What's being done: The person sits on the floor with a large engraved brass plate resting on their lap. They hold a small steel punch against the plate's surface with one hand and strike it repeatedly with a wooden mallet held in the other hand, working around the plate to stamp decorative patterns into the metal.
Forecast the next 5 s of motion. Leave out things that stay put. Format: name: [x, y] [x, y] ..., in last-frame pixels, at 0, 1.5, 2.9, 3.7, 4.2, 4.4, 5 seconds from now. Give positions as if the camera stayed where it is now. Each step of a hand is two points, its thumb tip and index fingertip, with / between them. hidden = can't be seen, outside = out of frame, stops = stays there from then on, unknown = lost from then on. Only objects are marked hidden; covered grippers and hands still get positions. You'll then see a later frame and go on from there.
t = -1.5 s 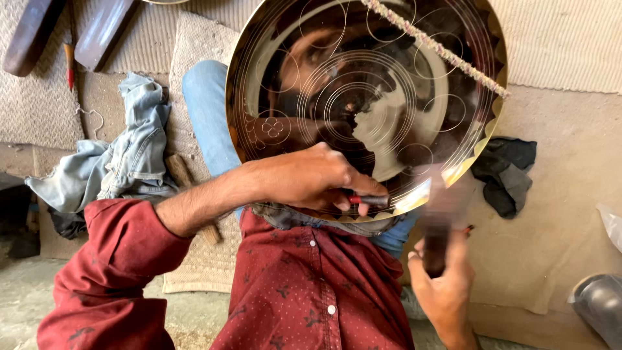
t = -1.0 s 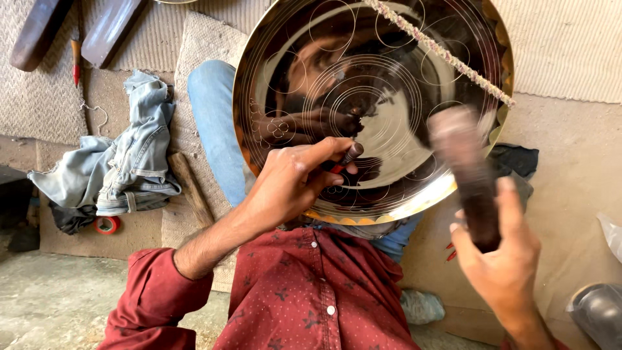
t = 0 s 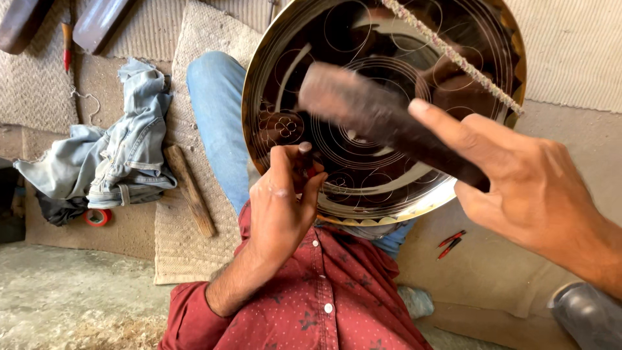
dark wooden mallet: [391, 122] [415, 198] [413, 168] [466, 84] [435, 134] [508, 110] [427, 213]
small steel punch with red band: [305, 160] [350, 173] [330, 162] [319, 164] [338, 163] [339, 164] [370, 188]
left hand: [321, 172]/[302, 150] [336, 186]/[360, 155] [331, 177]/[333, 140] [332, 178]/[313, 152] [342, 182]/[337, 145] [342, 181]/[340, 145] [347, 199]/[386, 172]
right hand: [478, 183]/[419, 118] [443, 238]/[465, 185] [467, 214]/[451, 153] [479, 171]/[492, 80] [475, 201]/[462, 122] [490, 198]/[537, 109] [444, 259]/[464, 204]

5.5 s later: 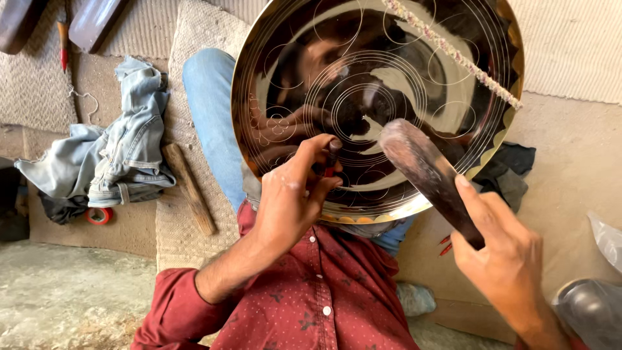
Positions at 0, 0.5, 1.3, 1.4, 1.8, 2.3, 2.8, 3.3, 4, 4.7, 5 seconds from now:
dark wooden mallet: [430, 180] [398, 124] [445, 64] [392, 102] [422, 116] [462, 168] [418, 221] [457, 237] [448, 246] [430, 239] [469, 278]
small steel punch with red band: [330, 157] [321, 161] [313, 171] [314, 170] [330, 161] [363, 170] [373, 197] [380, 191] [366, 206] [372, 206] [371, 209]
left hand: [338, 178]/[333, 137] [330, 177]/[315, 146] [332, 178]/[301, 160] [332, 178]/[302, 159] [341, 179]/[323, 148] [355, 190]/[372, 153] [360, 200]/[399, 190] [363, 201]/[407, 180] [351, 215]/[401, 207] [357, 215]/[404, 209] [358, 216]/[406, 215]
right hand: [463, 228]/[468, 178] [467, 184]/[426, 123] [476, 143]/[465, 51] [476, 155]/[439, 76] [493, 188]/[440, 118] [462, 232]/[480, 162] [422, 250]/[446, 232] [402, 234]/[450, 226] [411, 255]/[450, 245] [403, 254]/[449, 244] [419, 262]/[475, 270]

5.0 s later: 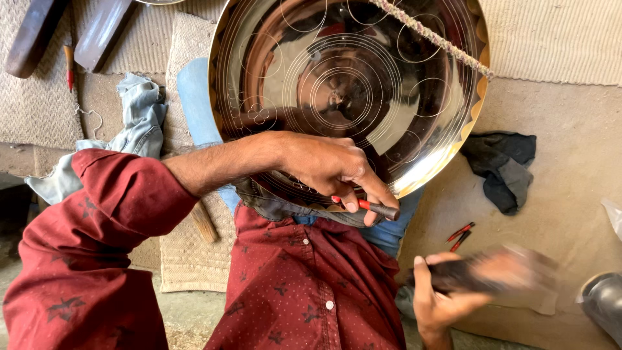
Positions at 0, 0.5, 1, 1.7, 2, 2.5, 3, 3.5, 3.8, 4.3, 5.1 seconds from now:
dark wooden mallet: [478, 273] [423, 227] [434, 178] [451, 148] [434, 192] [440, 174] [431, 135] [476, 182] [441, 223] [452, 228] [462, 211]
small steel punch with red band: [368, 205] [374, 200] [339, 151] [360, 156] [374, 177] [340, 151] [348, 148] [382, 175] [380, 197] [386, 192] [386, 185]
left hand: [355, 212]/[403, 209] [359, 200]/[404, 194] [343, 172]/[336, 131] [357, 179]/[371, 138] [356, 188]/[389, 163] [344, 171]/[340, 133] [350, 169]/[344, 131] [368, 191]/[397, 157] [363, 204]/[407, 188] [371, 206]/[414, 193] [369, 187]/[401, 169]
right hand: [425, 260]/[484, 265] [416, 251]/[460, 229] [446, 210]/[468, 176] [465, 212]/[473, 140] [448, 235]/[468, 182] [457, 216]/[472, 172] [476, 189]/[462, 125] [453, 235]/[487, 175] [434, 250]/[469, 223] [422, 253]/[470, 234] [441, 238]/[489, 211]

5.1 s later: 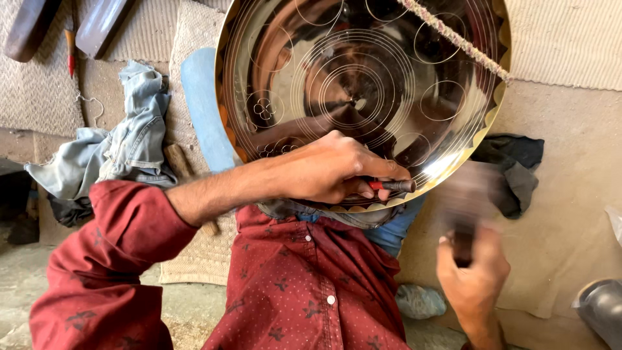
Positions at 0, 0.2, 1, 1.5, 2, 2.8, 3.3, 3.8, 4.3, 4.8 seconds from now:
dark wooden mallet: [466, 214] [454, 196] [481, 125] [515, 182] [518, 190] [517, 193] [557, 162] [553, 90] [491, 148] [509, 195]
small steel punch with red band: [391, 185] [356, 147] [338, 226] hidden hidden hidden outside outside outside [364, 128]
left hand: [372, 187]/[407, 169] [359, 164]/[369, 133] [337, 249]/[332, 227] outside/[275, 326] outside/[273, 332] outside/[259, 318] outside outside outside [361, 144]/[367, 110]
right hand: [442, 239]/[493, 215] [443, 225]/[482, 194] [468, 182]/[514, 135] [442, 185]/[502, 172] [445, 181]/[509, 171] [443, 187]/[504, 178] [473, 168]/[523, 147] [469, 123]/[507, 122] [425, 171]/[459, 154] [437, 178]/[472, 166]

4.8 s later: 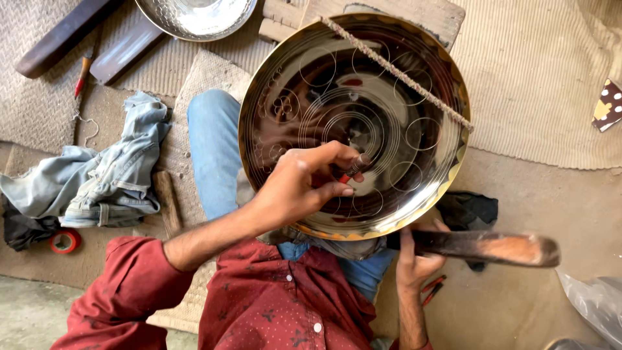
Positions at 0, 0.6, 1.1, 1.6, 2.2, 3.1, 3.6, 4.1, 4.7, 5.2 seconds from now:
dark wooden mallet: [474, 246] [475, 233] [515, 271] [417, 223] [464, 191] [400, 153] [490, 113] [427, 150] [489, 219] [416, 268]
small steel punch with red band: [352, 170] [367, 191] [373, 202] [372, 207] [361, 186] [321, 177] [327, 172] [341, 175] [370, 198] [374, 233]
left hand: [348, 185]/[356, 155] [352, 207]/[385, 176] [355, 211]/[395, 191] [352, 214]/[392, 197] [341, 198]/[371, 169] [326, 191]/[317, 161] [333, 189]/[323, 159] [341, 191]/[344, 158] [354, 211]/[382, 180] [345, 231]/[400, 232]
right hand: [411, 227]/[441, 218] [416, 250]/[452, 242] [449, 261]/[522, 256] [414, 259]/[442, 224] [432, 241]/[479, 187] [451, 210]/[423, 145] [460, 193]/[501, 114] [456, 217]/[442, 144] [447, 260]/[487, 213] [402, 278]/[437, 264]

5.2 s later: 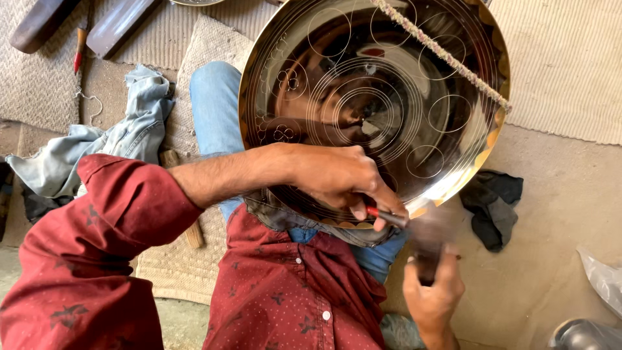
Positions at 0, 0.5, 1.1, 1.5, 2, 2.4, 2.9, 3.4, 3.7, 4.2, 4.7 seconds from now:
dark wooden mallet: [429, 248] [444, 245] [472, 254] [487, 172] [410, 144] [411, 124] [405, 127] [439, 158] [468, 192] [471, 207] [534, 120]
small steel punch with red band: [386, 215] [392, 191] [390, 200] [372, 156] [330, 156] [324, 149] [325, 152] [373, 160] [385, 180] [354, 152] [338, 157]
left hand: [356, 212]/[414, 215] [374, 199]/[421, 192] [367, 201]/[414, 198] [355, 168]/[382, 144] [336, 164]/[329, 133] [339, 162]/[320, 137] [340, 163]/[322, 139] [349, 174]/[376, 143] [367, 188]/[401, 164] [354, 169]/[374, 140] [346, 172]/[336, 140]
right hand: [413, 257]/[451, 245] [406, 257]/[462, 248] [416, 252]/[463, 246] [451, 227]/[485, 175] [486, 190]/[448, 117] [489, 182]/[441, 114] [495, 183]/[437, 118] [473, 212]/[493, 138] [447, 236]/[493, 190] [435, 241]/[487, 203] [471, 194]/[543, 126]

